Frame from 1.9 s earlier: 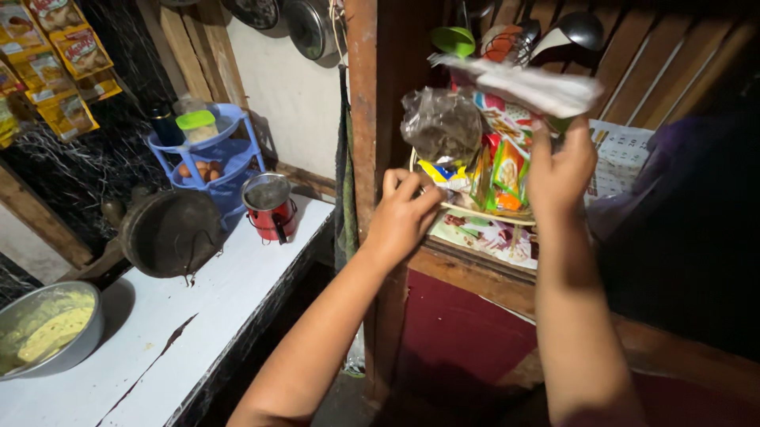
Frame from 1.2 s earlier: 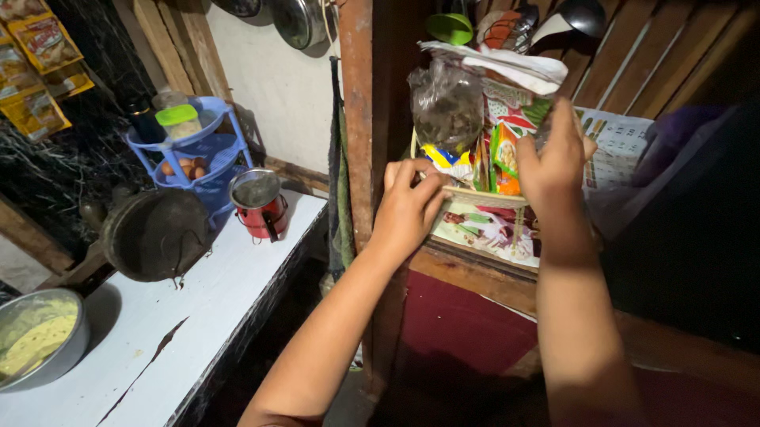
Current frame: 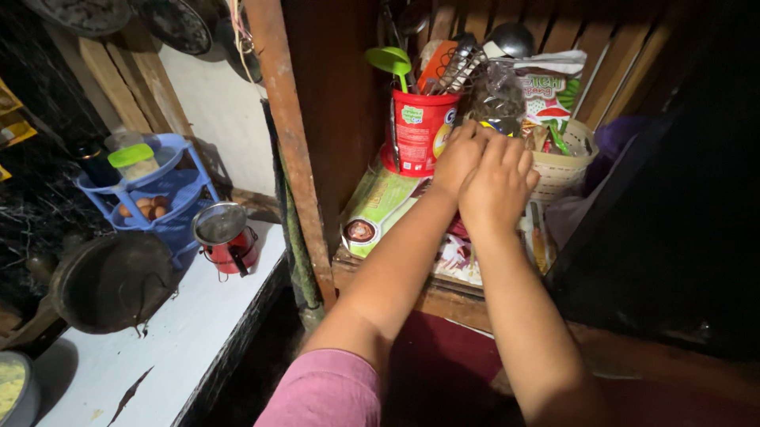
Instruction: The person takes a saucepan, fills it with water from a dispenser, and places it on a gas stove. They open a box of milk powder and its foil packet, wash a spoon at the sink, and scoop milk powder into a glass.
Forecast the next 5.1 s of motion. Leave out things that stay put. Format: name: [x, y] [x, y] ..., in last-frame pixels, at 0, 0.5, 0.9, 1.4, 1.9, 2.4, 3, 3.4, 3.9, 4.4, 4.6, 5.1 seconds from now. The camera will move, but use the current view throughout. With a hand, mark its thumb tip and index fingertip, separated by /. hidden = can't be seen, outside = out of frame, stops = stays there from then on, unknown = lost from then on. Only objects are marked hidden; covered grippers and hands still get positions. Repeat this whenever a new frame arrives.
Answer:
beige plastic basket of food packets: [544, 160] [523, 152] stops
red tub of kitchen utensils: [422, 130] [427, 129] [419, 135] [417, 153] [399, 164] [378, 144] [353, 142] [354, 145] [342, 146] [344, 143] [333, 146] [336, 146]
left hand: [497, 151]/[495, 137] [421, 132]/[411, 87] [422, 130]/[408, 105] [416, 155]/[411, 127] [405, 176]/[393, 154] [407, 181]/[397, 160] stops
right hand: [483, 155]/[487, 133] [452, 171]/[455, 142] [442, 178]/[454, 142] [472, 161]/[472, 158] [478, 172]/[467, 176] [465, 119]/[464, 106] [433, 57]/[426, 45] [423, 99]/[423, 90] [463, 117]/[493, 86] [494, 66]/[503, 47] [487, 93]/[510, 59] [415, 222]/[415, 136]

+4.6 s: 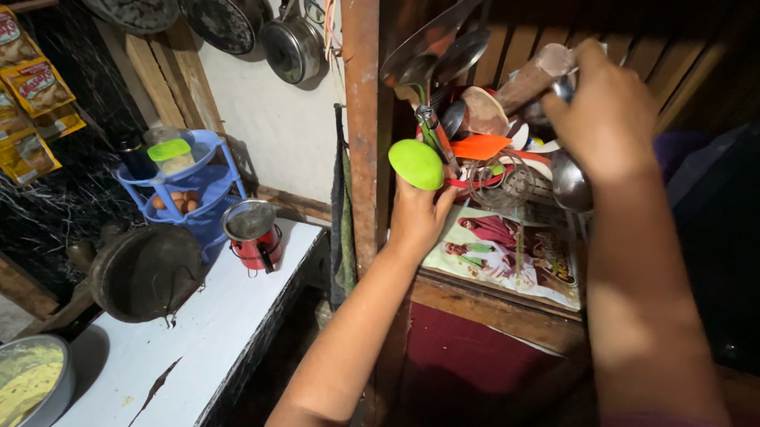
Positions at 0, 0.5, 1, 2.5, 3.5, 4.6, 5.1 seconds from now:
red tub of kitchen utensils: [475, 160] [472, 160] [468, 155] [464, 170] [463, 159] [465, 143] [455, 131]
white plastic spoon: [541, 147] hidden hidden [470, 151] [504, 90] [500, 136] [453, 150]
left hand: [455, 189]/[447, 172] [456, 190]/[447, 170] [455, 185]/[451, 166] [453, 177]/[442, 151] [456, 150]/[448, 131] [468, 136]/[456, 97] [457, 157]/[471, 159]
right hand: [549, 105]/[576, 72] [481, 231]/[485, 146] [501, 138]/[501, 124] [481, 142]/[485, 135] [550, 67]/[563, 69] [527, 93]/[536, 92] [466, 124]/[469, 127]

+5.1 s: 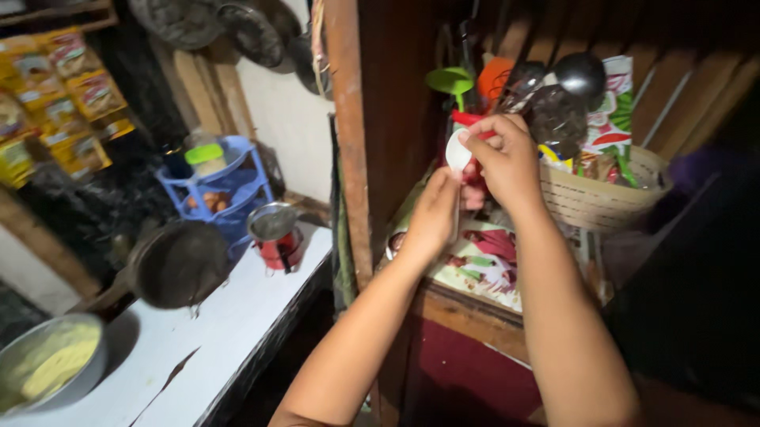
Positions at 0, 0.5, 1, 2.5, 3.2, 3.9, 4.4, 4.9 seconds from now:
white plastic spoon: [457, 160] [381, 248] [302, 322] outside outside outside outside hidden
left hand: [458, 167]/[474, 169] [377, 252]/[390, 279] [288, 349]/[314, 354] outside outside outside outside unknown
right hand: [467, 133]/[471, 137] [417, 197]/[413, 195] [308, 341]/[302, 326] outside outside outside outside unknown

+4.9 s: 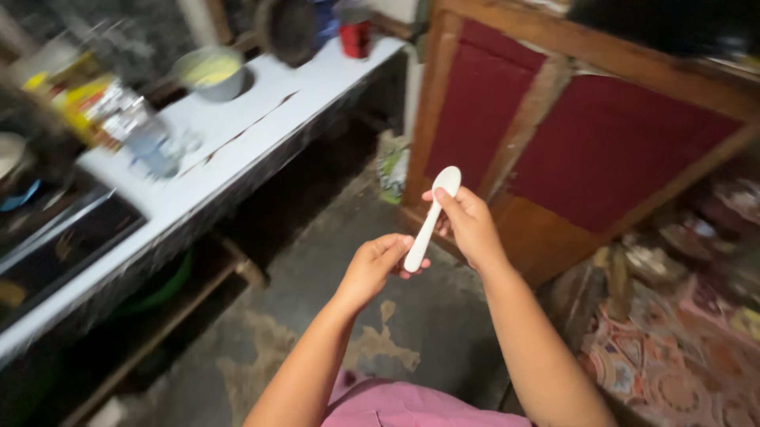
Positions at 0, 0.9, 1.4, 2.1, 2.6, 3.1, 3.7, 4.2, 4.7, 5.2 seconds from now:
white plastic spoon: [432, 218] outside outside hidden hidden hidden hidden hidden hidden hidden
left hand: [406, 240]/[420, 247] outside outside unknown
right hand: [441, 192]/[427, 198] outside outside unknown

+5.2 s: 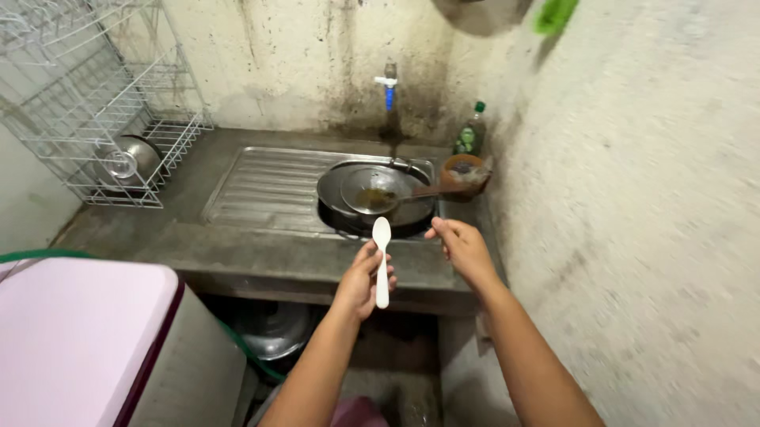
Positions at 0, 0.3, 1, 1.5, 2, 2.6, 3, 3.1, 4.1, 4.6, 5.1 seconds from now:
white plastic spoon: [381, 261] [370, 208] [369, 163] [386, 159] [378, 154] [417, 168] [420, 172] [419, 169] [401, 144] [399, 138] [384, 126]
grey dish scrubbing cloth: [470, 176] [470, 176] [470, 176] [470, 176] [470, 176] [477, 180] [472, 148] [459, 134] [411, 135] [411, 132] [389, 141]
left hand: [379, 254]/[379, 239] [367, 201]/[370, 192] [367, 154]/[371, 153] [386, 148]/[390, 147] [375, 148]/[380, 146] [419, 157]/[425, 163] [422, 167]/[427, 166] [422, 164]/[428, 162] [398, 149]/[405, 148] [397, 144]/[399, 153] [384, 130]/[392, 127]
right hand: [437, 223]/[429, 238] [410, 170]/[410, 164] [366, 92]/[378, 89] [403, 118]/[409, 116] [379, 136]/[377, 135] [468, 181]/[475, 178] [472, 142]/[478, 149] [460, 132]/[470, 133] [405, 134]/[405, 126] [401, 128]/[408, 124] [386, 142]/[391, 120]

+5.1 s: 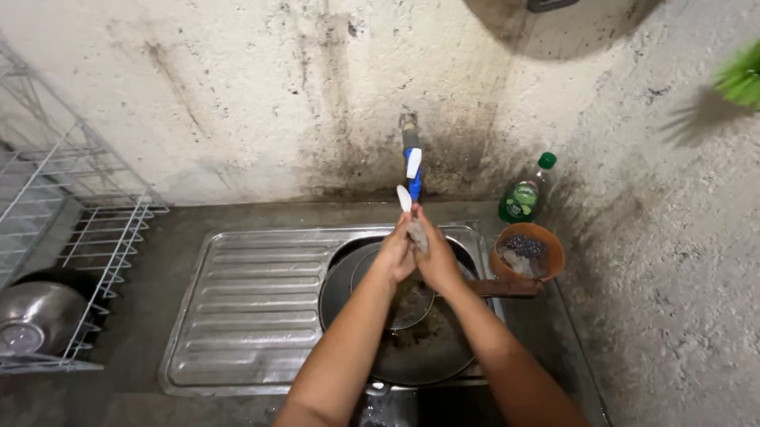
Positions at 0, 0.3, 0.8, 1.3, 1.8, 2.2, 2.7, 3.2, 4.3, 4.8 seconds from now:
white plastic spoon: [406, 208] [415, 221] [414, 245] [399, 267] [405, 265] [405, 250] [392, 235] [400, 275] [415, 225] [414, 242]
grey dish scrubbing cloth: [418, 236] [432, 241] [477, 248] [527, 255] stops
left hand: [407, 215]/[418, 207] [414, 215]/[424, 222] [419, 211]/[426, 218] [397, 236]/[409, 244] [415, 232]/[419, 228] [422, 231]/[423, 213] [399, 235]/[386, 216] [421, 236]/[423, 224] [421, 251]/[429, 247] [417, 278]/[423, 284]
right hand: [414, 245]/[420, 208] [426, 256]/[443, 229] [497, 229]/[516, 206] [401, 197]/[406, 214] [395, 211]/[400, 222] [420, 209]/[424, 201] [390, 205]/[397, 212] [396, 223]/[387, 219] [414, 205]/[405, 203] [409, 207]/[400, 208]

